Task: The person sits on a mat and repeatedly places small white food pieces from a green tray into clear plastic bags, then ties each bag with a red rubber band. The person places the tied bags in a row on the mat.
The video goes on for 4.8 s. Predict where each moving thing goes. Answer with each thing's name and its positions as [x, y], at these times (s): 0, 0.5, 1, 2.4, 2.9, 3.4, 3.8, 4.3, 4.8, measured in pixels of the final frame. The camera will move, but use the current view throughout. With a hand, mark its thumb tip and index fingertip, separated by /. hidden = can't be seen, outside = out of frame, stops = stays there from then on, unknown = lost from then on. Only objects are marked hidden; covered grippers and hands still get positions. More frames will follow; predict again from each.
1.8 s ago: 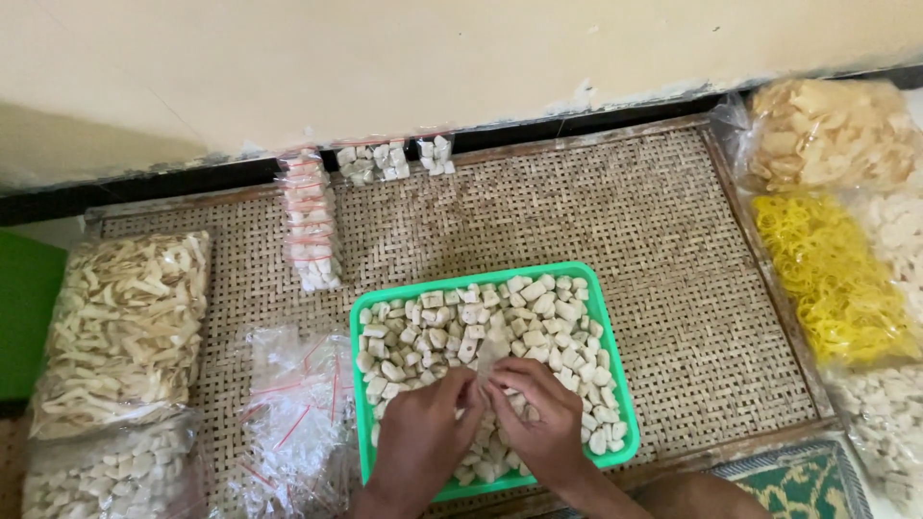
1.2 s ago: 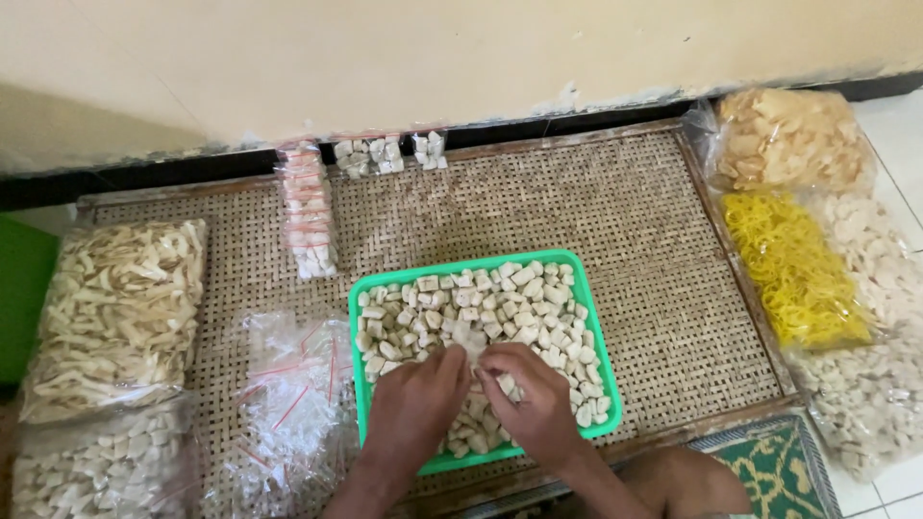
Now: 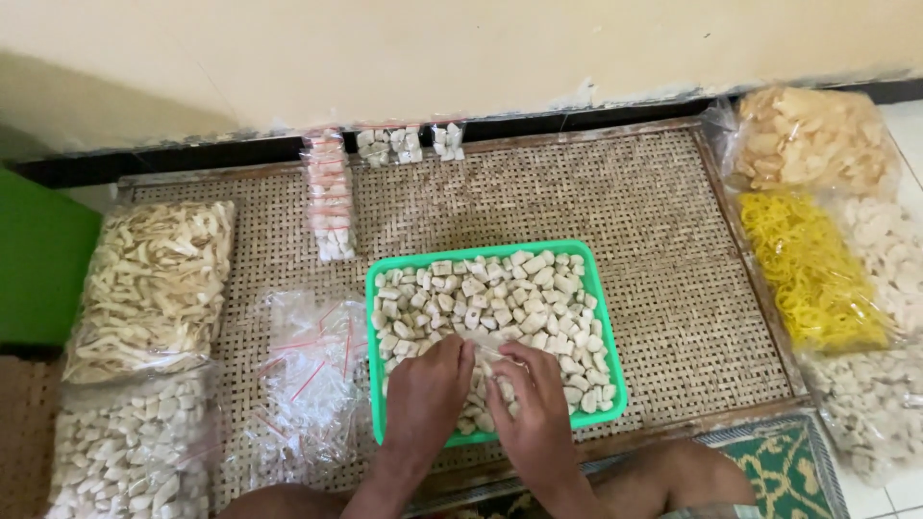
small clear zip bag with red strip: [486, 350] [476, 371] [471, 355] [470, 338] [460, 339] [430, 321] [408, 303] [422, 314] [461, 330]
small white food piece: hidden hidden hidden hidden hidden hidden hidden [470, 337] [505, 330]
left hand: [473, 347]/[460, 356] [453, 372]/[457, 379] [447, 383]/[457, 386] [455, 353]/[460, 325] [441, 345]/[441, 332] [403, 315]/[416, 316] [366, 305]/[388, 308] [387, 310]/[398, 314] [430, 336]/[433, 333]
right hand: [487, 382]/[491, 366] [485, 386]/[481, 364] [491, 395]/[472, 358] [482, 336]/[464, 329] [483, 365]/[476, 321] [498, 345]/[485, 325] [460, 360]/[439, 340] [478, 349]/[478, 338] [515, 341]/[522, 325]

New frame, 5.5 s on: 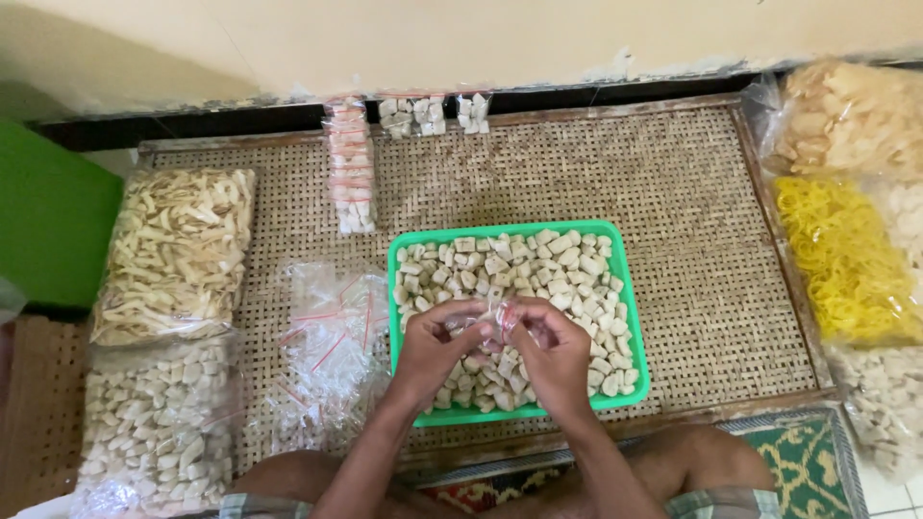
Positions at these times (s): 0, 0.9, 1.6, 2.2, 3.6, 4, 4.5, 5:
small clear zip bag with red strip: [490, 320] [506, 366] [497, 317] [461, 314] [497, 334] [509, 340] [506, 347] [499, 344]
left hand: [493, 332]/[486, 306] [500, 351]/[526, 342] [472, 304]/[477, 302] [442, 316]/[451, 306] [506, 339]/[490, 301] [485, 322]/[503, 304] [487, 331]/[512, 317] [492, 329]/[501, 306]
right hand: [505, 325]/[502, 314] [530, 361]/[512, 348] [544, 326]/[535, 309] [526, 360]/[524, 348] [527, 345]/[523, 319] [533, 344]/[532, 329] [529, 345]/[520, 349] [521, 350]/[516, 358]

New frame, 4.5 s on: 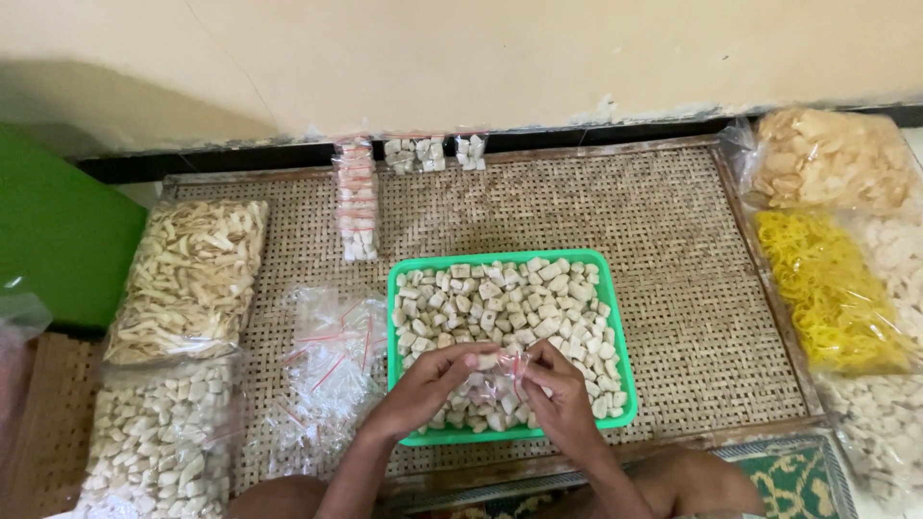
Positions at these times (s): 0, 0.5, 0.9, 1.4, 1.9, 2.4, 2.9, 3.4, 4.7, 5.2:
small clear zip bag with red strip: [495, 373] [489, 371] [485, 358] [494, 354] [481, 331] [472, 327] [479, 322] [485, 335] [492, 362] [495, 357]
left hand: [475, 357]/[500, 344] [481, 356]/[491, 334] [489, 360]/[484, 331] [491, 366]/[494, 332] [457, 331]/[467, 327] [443, 326]/[460, 315] [454, 330]/[468, 330] [470, 349]/[480, 328] [506, 367]/[505, 338] [501, 362]/[486, 368]
right hand: [517, 372]/[509, 376] [510, 377]/[505, 385] [516, 358]/[490, 345] [520, 359]/[496, 337] [534, 352]/[524, 337] [521, 392]/[505, 373] [555, 339]/[557, 315] [543, 335]/[540, 320] [520, 373]/[512, 353] [530, 371]/[508, 346]

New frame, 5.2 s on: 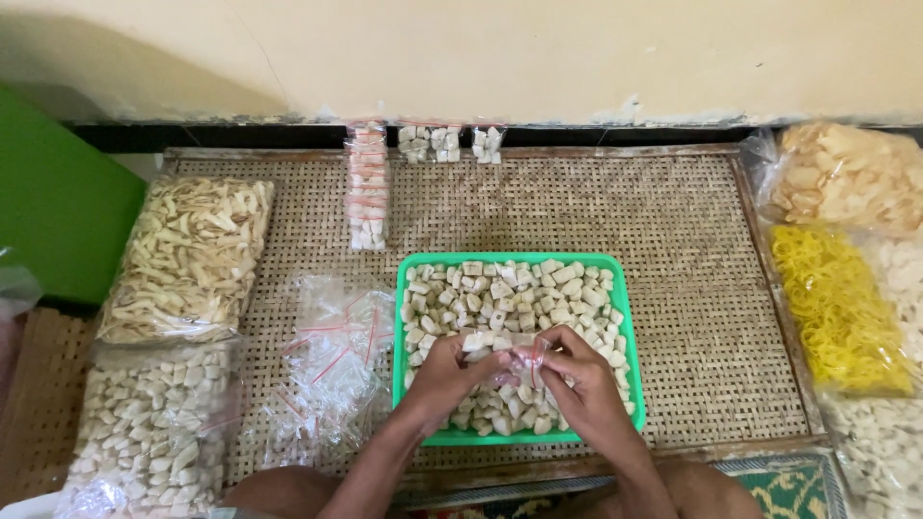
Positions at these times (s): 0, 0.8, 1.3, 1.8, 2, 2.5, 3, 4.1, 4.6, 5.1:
small clear zip bag with red strip: [502, 353] [500, 332] [491, 307] [491, 312] [495, 317] [505, 328] [507, 338] [504, 336] [513, 339] [506, 333]
left hand: [508, 360]/[492, 364] [509, 321]/[504, 331] [480, 304]/[474, 291] [480, 309]/[477, 294] [488, 313]/[484, 299] [514, 326]/[508, 310] [517, 334]/[514, 316] [513, 344]/[508, 294] [491, 347]/[493, 310] [500, 323]/[501, 310]
right hand: [536, 370]/[517, 343] [532, 342]/[517, 347] [544, 336]/[531, 322] [538, 340]/[536, 325] [552, 333]/[549, 320] [538, 337]/[532, 324] [535, 345]/[522, 338] [530, 356]/[525, 337] [537, 345]/[532, 341] [529, 343]/[520, 334]

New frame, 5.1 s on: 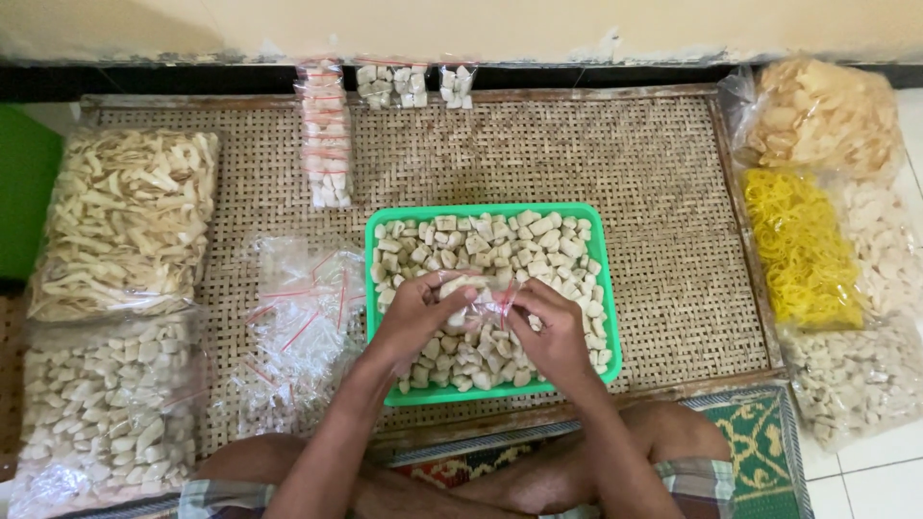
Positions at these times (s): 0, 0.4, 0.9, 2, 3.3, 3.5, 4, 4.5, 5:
small clear zip bag with red strip: [479, 298] [482, 290] [448, 265] [445, 263] [483, 294] [482, 293] [489, 303] stops
small white food piece: hidden hidden hidden hidden [535, 288] [523, 297] [510, 294] hidden hidden
left hand: [472, 288]/[474, 274] [482, 302]/[474, 260] [448, 272]/[434, 237] [441, 272]/[429, 249] [479, 296]/[470, 267] [478, 294]/[471, 268] [491, 311]/[482, 283] [491, 306]/[472, 286] [510, 322]/[489, 270]
right hand: [504, 308]/[493, 299] [507, 295]/[501, 299] [505, 336]/[490, 322] [446, 329]/[439, 313] [545, 300]/[546, 287] [531, 304]/[532, 293] [528, 309]/[529, 301] [516, 324]/[516, 317] [505, 348]/[506, 327]

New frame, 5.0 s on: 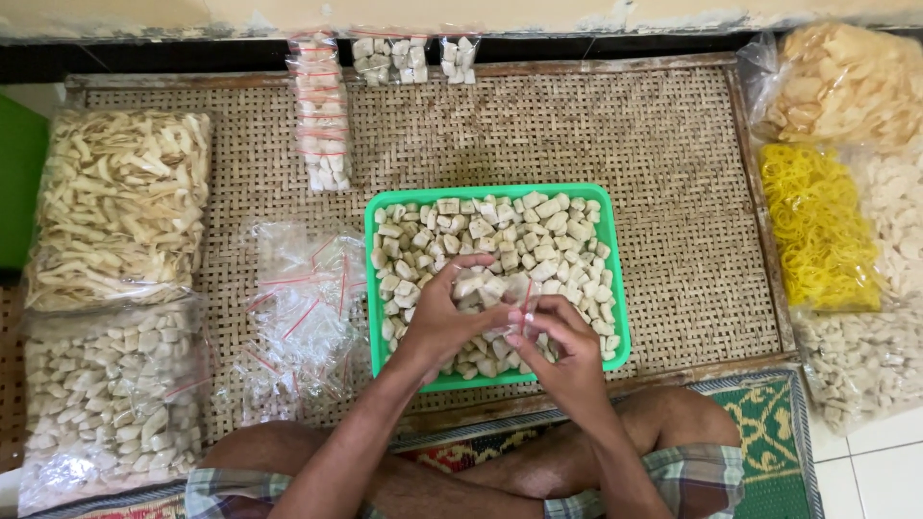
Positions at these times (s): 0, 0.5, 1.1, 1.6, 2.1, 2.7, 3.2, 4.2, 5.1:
small clear zip bag with red strip: [495, 298] [512, 304] [503, 307] [506, 313] [508, 318] [510, 313] [497, 302] [488, 308] [464, 290]
left hand: [515, 313]/[494, 257] [500, 300]/[515, 271] [501, 305]/[513, 281] [510, 316]/[508, 302] [509, 315]/[515, 292] [510, 317]/[515, 292] [494, 319]/[492, 277] [494, 328]/[497, 288] [448, 272]/[465, 250]
right hand: [511, 339]/[511, 317] [531, 333]/[526, 319] [526, 321]/[507, 304] [523, 323]/[517, 306] [524, 322]/[514, 304] [530, 325]/[520, 309] [526, 318]/[523, 308] [520, 325]/[510, 309] [516, 267]/[518, 263]

